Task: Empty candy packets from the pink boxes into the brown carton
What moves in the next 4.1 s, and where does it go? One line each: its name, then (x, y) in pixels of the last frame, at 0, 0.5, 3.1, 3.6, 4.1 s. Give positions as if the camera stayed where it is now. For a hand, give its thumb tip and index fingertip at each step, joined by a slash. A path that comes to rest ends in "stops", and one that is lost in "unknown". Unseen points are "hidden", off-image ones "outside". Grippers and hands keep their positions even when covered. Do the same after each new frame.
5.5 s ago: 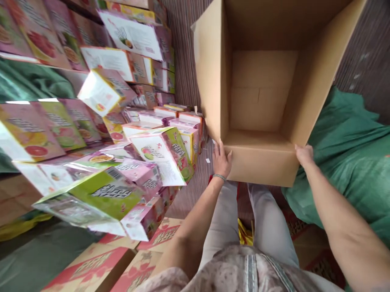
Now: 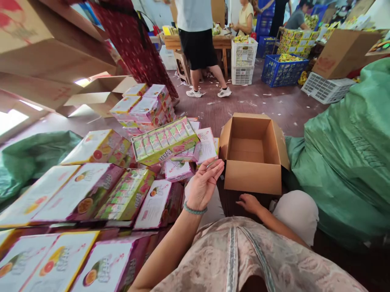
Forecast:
open brown carton: (253, 152) (253, 152) (257, 168) (253, 168) (250, 167)
left hand: (217, 167)/(213, 159) (226, 161)/(229, 154) (226, 172)/(227, 170) unknown
right hand: (237, 201)/(239, 202) (235, 165)/(236, 165) (284, 181)/(279, 179) unknown

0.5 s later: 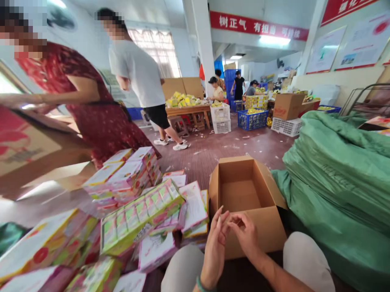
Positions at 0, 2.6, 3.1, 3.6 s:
open brown carton: (245, 199) (256, 214) (253, 216) (248, 218)
left hand: (217, 223)/(220, 210) (222, 232)/(224, 229) unknown
right hand: (228, 223)/(230, 222) (289, 224)/(284, 223) unknown

